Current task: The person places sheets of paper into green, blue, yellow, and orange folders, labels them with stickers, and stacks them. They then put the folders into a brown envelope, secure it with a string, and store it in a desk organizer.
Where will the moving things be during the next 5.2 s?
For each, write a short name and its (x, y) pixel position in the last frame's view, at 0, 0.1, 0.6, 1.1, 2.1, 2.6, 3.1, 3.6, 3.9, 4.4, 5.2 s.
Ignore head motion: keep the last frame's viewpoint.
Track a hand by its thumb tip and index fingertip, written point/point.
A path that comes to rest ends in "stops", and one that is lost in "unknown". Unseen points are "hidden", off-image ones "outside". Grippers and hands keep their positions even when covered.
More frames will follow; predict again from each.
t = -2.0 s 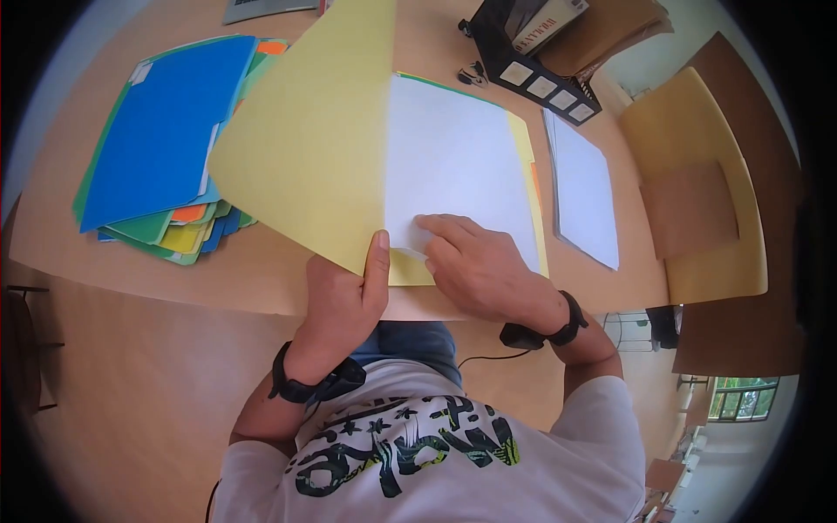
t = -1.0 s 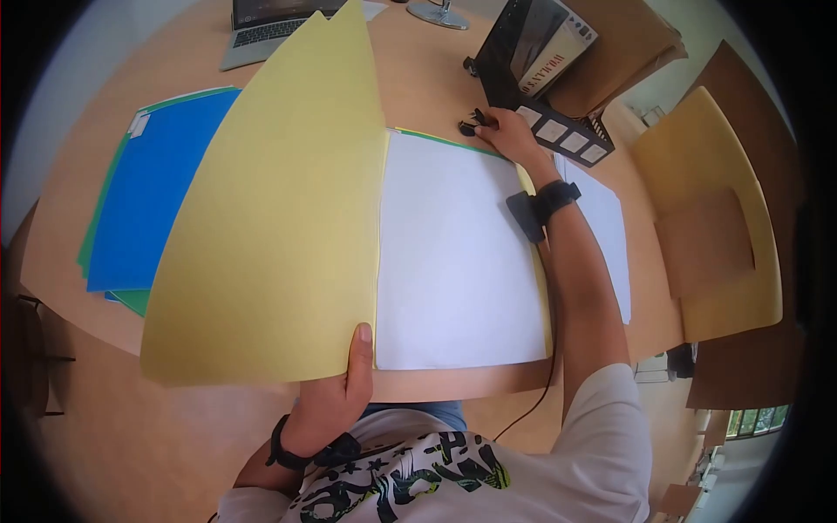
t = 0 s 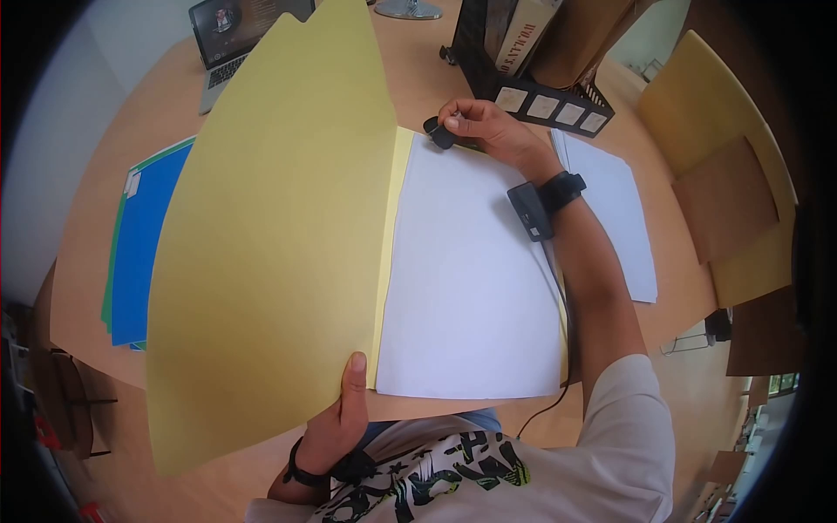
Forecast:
yellow file folder: (353, 255) (353, 255) (352, 256) (354, 254) (370, 250) (471, 260) (461, 278) (461, 278) (461, 278) (461, 278) (529, 298)
white paper sheets: (468, 275) (468, 275) (468, 275) (468, 275) (468, 275) (493, 353) (476, 375) (476, 375) (476, 375) (476, 375) (498, 435)
small black stapler: (439, 132) (436, 137) (427, 139) (430, 123) (462, 112) stops
white sticker label roll: hidden hidden hidden hidden (320, 188) (320, 188) (324, 172) (366, 220) (311, 194) (310, 201) (310, 201)
left hand: (357, 358)/(362, 353) (358, 358)/(362, 353) (357, 361)/(359, 344) (358, 360)/(360, 349) (382, 358)/(376, 329) (433, 365)/(403, 311) (324, 187)/(324, 149) (391, 238)/(366, 192) (318, 206)/(300, 174) (426, 402)/(433, 350) (465, 453)/(474, 408)
right hand: (447, 119)/(442, 124) (443, 124)/(437, 129) (434, 127)/(428, 129) (438, 124)/(428, 106) (422, 302)/(394, 224) (555, 214)/(550, 181) (550, 240)/(550, 206) (384, 227)/(378, 204) (433, 193)/(388, 184) (429, 194)/(399, 171) (627, 320)/(615, 288)

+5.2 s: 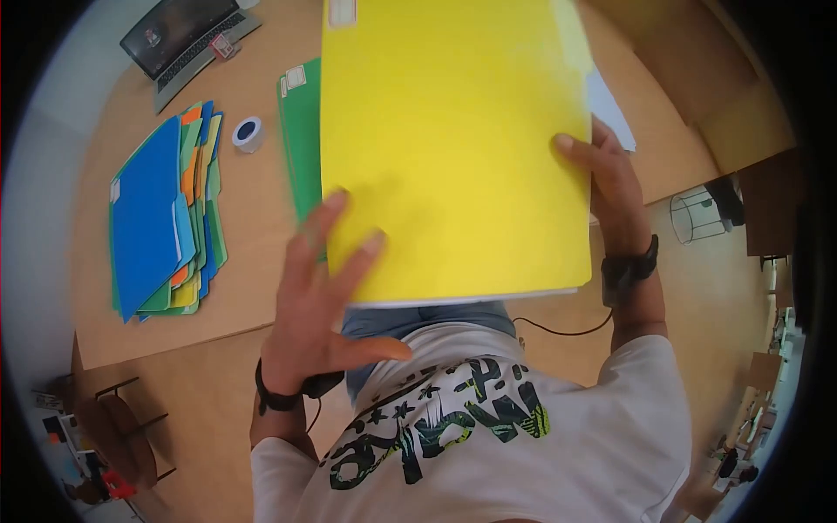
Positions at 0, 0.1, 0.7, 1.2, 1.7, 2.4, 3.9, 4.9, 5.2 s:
yellow file folder: (455, 144) (439, 73) (328, 28) (155, 208) (118, 263) stops
green file folder: (305, 137) (305, 137) (305, 137) (305, 137) (305, 137) (393, 135) (308, 155) stops
white paper sheets: hidden hidden hidden hidden hidden hidden (551, 76) (546, 77) (419, 32)
left hand: (391, 297)/(359, 221) (276, 157)/(225, 100) (243, 116)/(240, 94) (116, 251)/(114, 247) (342, 254)/(320, 193) (391, 218)/(373, 188) (287, 220)/(305, 237) stops
right hand: (565, 132)/(545, 109) (584, 61)/(560, 32) (476, 63)/(456, 49) (451, 120)/(441, 116) (462, 113)/(447, 112) (489, 100)/(472, 95) (535, 145)/(547, 111) (582, 97)/(577, 118) (406, 131)/(422, 129)

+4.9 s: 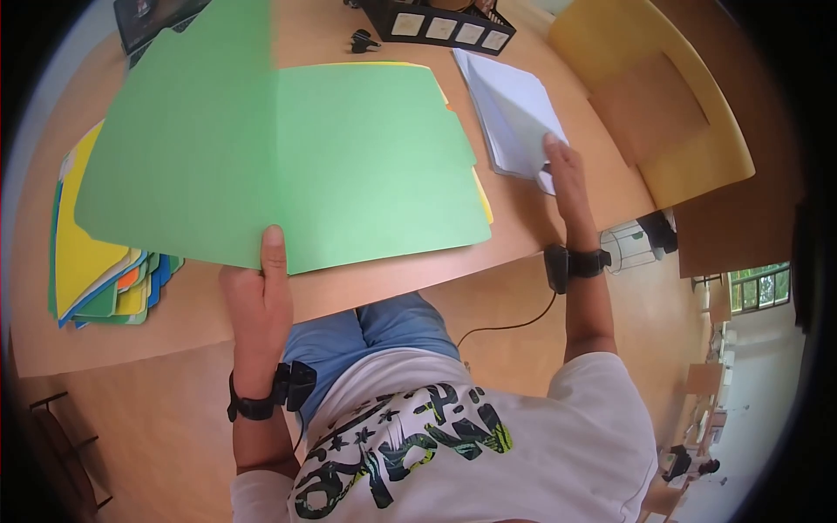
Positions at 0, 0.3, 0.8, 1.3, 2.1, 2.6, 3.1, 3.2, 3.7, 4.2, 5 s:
green file folder: (281, 170) (277, 163) (252, 158) (252, 156) (259, 162) (259, 166) (266, 168) (263, 173) (387, 134) (375, 155) (373, 167)
white paper sheets: (517, 118) (432, 58) (362, 127) (365, 143) (376, 160) (376, 160) (376, 160) (376, 160) hidden hidden hidden
small black stapler: (362, 42) (362, 42) (362, 42) (362, 42) (362, 42) (343, 32) (327, 57) (322, 46) (338, 43) (353, 41) (353, 41)
left hand: (271, 229)/(276, 248) (269, 229)/(278, 249) (268, 231)/(282, 243) (279, 230)/(286, 255) (278, 239)/(277, 239) (276, 244)/(278, 250) (276, 241)/(272, 240) (275, 245)/(272, 248) (302, 256)/(291, 189) (260, 129)/(231, 94) (304, 161)/(275, 131)
right hand: (548, 138)/(539, 156) (411, 147)/(420, 149) (325, 219)/(339, 207) (329, 263)/(338, 222) (383, 48)/(387, 34) (347, 39)/(353, 42) (334, 56)/(329, 61) (331, 47)/(328, 50) (425, 1)/(396, 16) (440, 107)/(437, 78) (332, 119)/(311, 99)

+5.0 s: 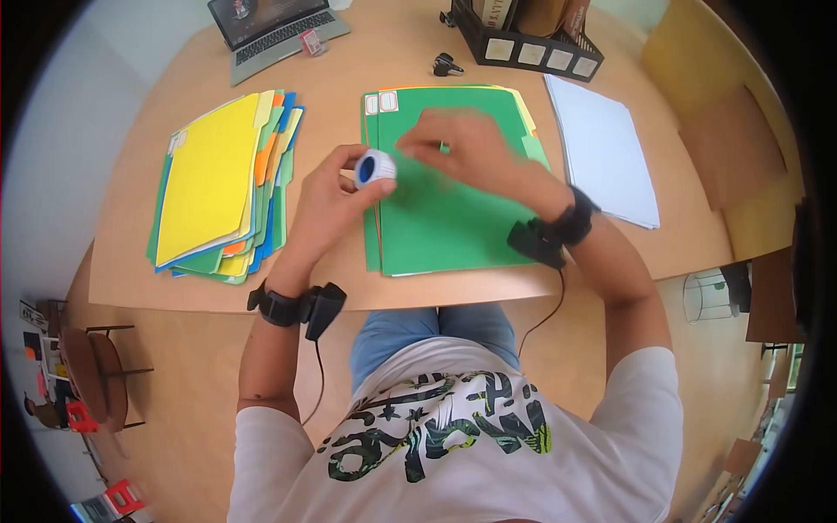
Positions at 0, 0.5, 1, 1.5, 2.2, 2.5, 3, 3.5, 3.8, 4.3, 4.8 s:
green file folder: (458, 196) (458, 196) (458, 196) (479, 208) (207, 148) (211, 180) stops
yellow file folder: hidden hidden (457, 168) (457, 168) (457, 168) (457, 168) (457, 168) (461, 178) (458, 178) (457, 170) (393, 167)
white sticker label roll: (374, 170) (325, 170) (325, 170) (325, 170) (325, 170) (325, 170) (325, 170) (325, 170) (325, 170) (325, 170) hidden
left hand: (389, 185)/(369, 155) (404, 259)/(402, 193) (400, 262)/(404, 236) (392, 296)/(353, 244) (172, 253)/(171, 246) (174, 239)/(154, 242) (418, 261)/(411, 214) (434, 259)/(422, 215) (420, 237)/(414, 219) (418, 237)/(428, 195) (389, 226)/(379, 209)
right hand: (414, 152)/(397, 134) (417, 117)/(392, 94) (624, 174)/(592, 177) (570, 263)/(561, 223) (539, 225)/(533, 195) (549, 237)/(543, 220) (577, 219)/(573, 201) (567, 222)/(563, 204) (565, 222)/(561, 205) (538, 233)/(538, 217) (584, 211)/(602, 175)

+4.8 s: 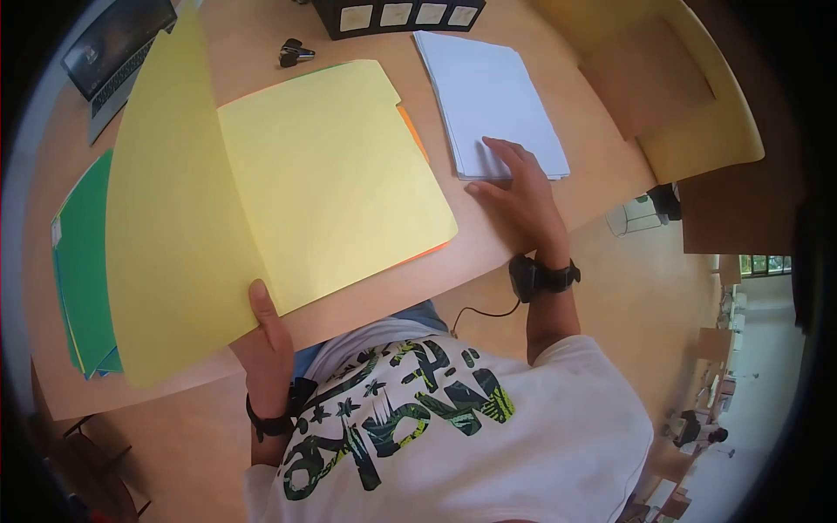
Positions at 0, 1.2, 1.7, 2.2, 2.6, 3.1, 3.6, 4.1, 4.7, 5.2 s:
yellow file folder: (249, 203) (256, 206) (251, 208) (237, 214) (231, 219) (235, 217) (246, 208) (253, 187) (246, 205) (252, 203)
white paper sheets: (490, 105) (492, 106) (469, 98) (353, 189) (324, 184) (321, 187) (337, 187) stops
small black stapler: (294, 54) (294, 54) (294, 54) (294, 54) (294, 54) (294, 54) (294, 54) (294, 54) (301, 49) (276, 67)
left hand: (256, 284)/(243, 263) (258, 284)/(248, 264) (253, 289)/(245, 267) (250, 298)/(245, 273) (250, 298)/(244, 274) (272, 299)/(262, 286) (158, 68)/(177, 64) (202, 68)/(212, 79) (189, 74)/(192, 90) (183, 67)/(188, 81)
right hand: (477, 186)/(494, 140) (492, 169)/(492, 157) (503, 167)/(496, 146) (330, 295)/(335, 289) (321, 298)/(321, 288) (313, 317)/(302, 292) (316, 335)/(276, 281) (358, 341)/(297, 296) (293, 65)/(300, 43) (282, 71)/(276, 70)

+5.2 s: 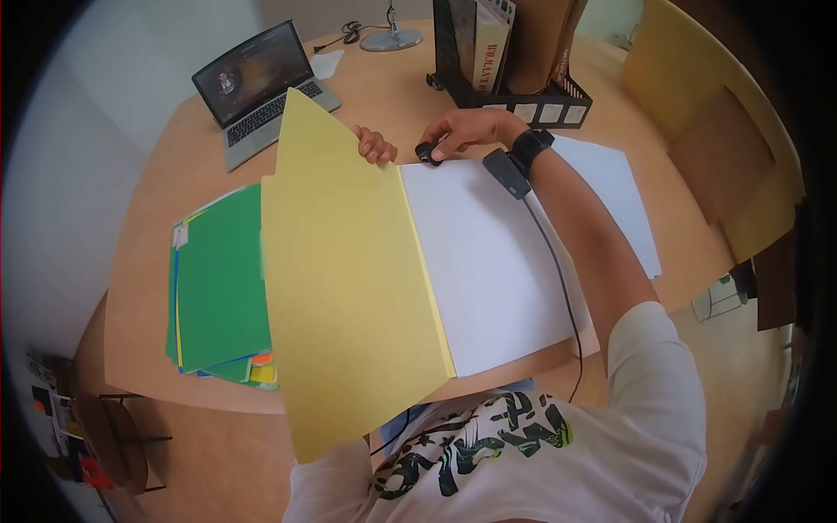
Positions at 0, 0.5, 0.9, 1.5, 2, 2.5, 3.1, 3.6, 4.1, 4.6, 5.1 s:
yellow file folder: (392, 268) (393, 273) (393, 279) (387, 292) (422, 271) (488, 279) (487, 254) (484, 266) (480, 295) stops
small black stapler: (428, 153) (427, 155) (486, 143) stops
white sticker label roll: hidden hidden hidden hidden hidden (338, 268) (342, 272) (345, 276) (417, 226) (419, 227) hidden
left hand: (348, 135)/(354, 150) (360, 128)/(366, 147) (344, 144)/(354, 149) (336, 148)/(350, 153) (371, 139)/(383, 150) (457, 187)/(438, 164) (423, 174)/(424, 166) (368, 274)/(343, 238) (419, 183)/(434, 213) (412, 189)/(426, 217) (354, 223)/(344, 218)
right hand: (435, 159)/(426, 155) (434, 159)/(426, 157) (510, 176)/(511, 135) (475, 377)/(471, 336) (585, 271)/(578, 257) (566, 314)/(557, 282) (569, 304)/(564, 272) (565, 298)/(568, 269) (516, 298)/(509, 253) (435, 259)/(423, 240) (444, 213)/(410, 201)

